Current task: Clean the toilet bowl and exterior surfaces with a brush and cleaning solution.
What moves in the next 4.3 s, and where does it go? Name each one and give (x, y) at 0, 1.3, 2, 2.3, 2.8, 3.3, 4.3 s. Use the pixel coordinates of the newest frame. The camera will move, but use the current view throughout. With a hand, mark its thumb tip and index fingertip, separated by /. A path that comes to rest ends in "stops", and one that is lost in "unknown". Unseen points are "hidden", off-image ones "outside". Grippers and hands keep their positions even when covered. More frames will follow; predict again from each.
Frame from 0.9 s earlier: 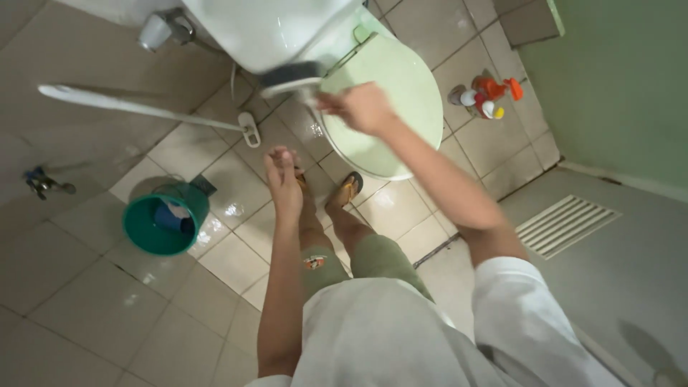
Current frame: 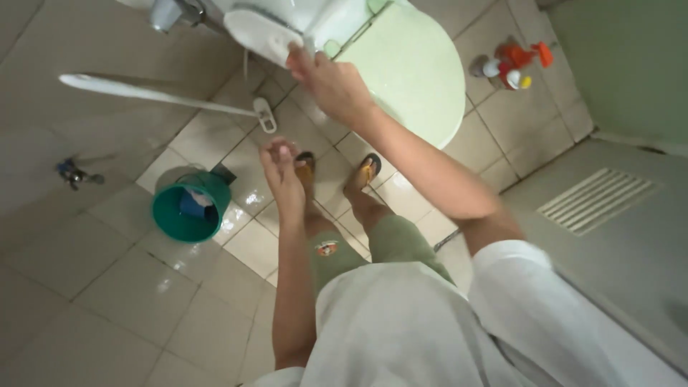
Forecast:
white scrub brush with dark bristles and orange handle: (273, 41) (353, 76) (334, 109) (366, 66) (363, 87) (402, 32) (404, 46)
left hand: (284, 148)/(281, 139) (302, 147)/(306, 134) (299, 142)/(298, 131) (303, 139)/(304, 128) (305, 139)/(307, 127) (301, 147)/(304, 133) (300, 148)/(305, 136)
right hand: (296, 73)/(298, 43) (363, 107)/(345, 126) (369, 111)/(350, 111) (378, 99)/(357, 119) (389, 117)/(399, 99) (407, 50)/(424, 49) (417, 60)/(433, 58)

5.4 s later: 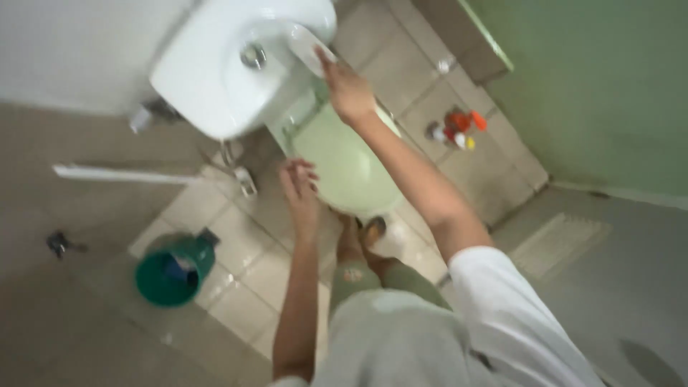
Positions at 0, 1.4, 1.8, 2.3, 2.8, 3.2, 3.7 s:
white scrub brush with dark bristles and orange handle: (312, 52) outside outside outside outside outside outside
left hand: (301, 169)/(302, 161) (328, 2)/(325, 4) (330, 5)/(325, 7) (320, 2)/(315, 3) (310, 27)/(307, 26) (289, 60)/(286, 55) (268, 82)/(264, 76)
right hand: (323, 78)/(317, 46) outside outside outside outside (286, 6)/outside outside

